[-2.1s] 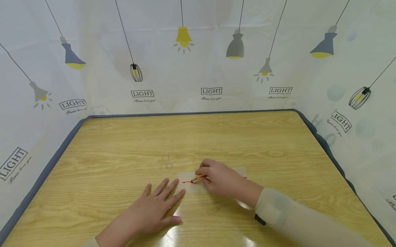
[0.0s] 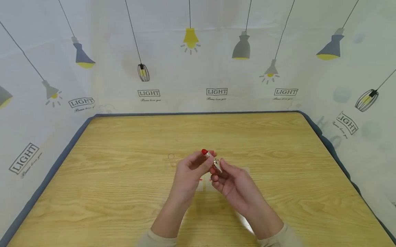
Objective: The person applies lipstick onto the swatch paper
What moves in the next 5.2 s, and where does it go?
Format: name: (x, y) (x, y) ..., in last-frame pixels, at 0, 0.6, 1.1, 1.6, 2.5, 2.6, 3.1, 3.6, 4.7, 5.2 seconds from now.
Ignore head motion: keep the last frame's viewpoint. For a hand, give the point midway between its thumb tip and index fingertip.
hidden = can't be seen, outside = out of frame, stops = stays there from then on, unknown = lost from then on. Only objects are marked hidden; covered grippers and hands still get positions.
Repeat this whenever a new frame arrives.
red lipstick in gold and silver tube: (213, 161) (214, 162) (215, 162) (217, 157) (214, 155) (214, 155) (225, 146) (224, 146) (216, 150) (215, 151)
clear lipstick cap: (172, 160) (172, 160) (172, 160) (172, 160) (172, 160) (172, 160) (171, 159) (171, 158) (193, 145) (200, 149)
left hand: (213, 155) (216, 155) (216, 154) (215, 149) (213, 146) (213, 146) (190, 140) (176, 153) (189, 142) (198, 145)
right hand: (216, 160) (217, 161) (217, 160) (219, 157) (217, 154) (217, 153) (227, 144) (227, 143) (221, 148) (219, 149)

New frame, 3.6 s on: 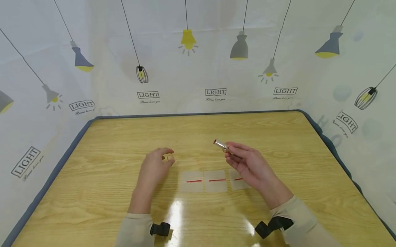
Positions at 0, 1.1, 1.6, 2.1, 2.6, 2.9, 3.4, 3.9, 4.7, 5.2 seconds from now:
red lipstick in gold and silver tube: (223, 146) (215, 150) (213, 152) (214, 148) (229, 153) (244, 156) (258, 157) (264, 160) stops
clear lipstick cap: (170, 159) (191, 146) (198, 149) (208, 146) (226, 147) (243, 150) (258, 152) (265, 154) stops
left hand: (176, 154) (188, 143) (197, 146) (205, 143) (227, 143) (243, 145) (259, 147) (263, 151) (263, 155) (262, 155)
right hand: (226, 144) (220, 148) (218, 150) (218, 146) (229, 154) (242, 155) (255, 156) (259, 162) stops

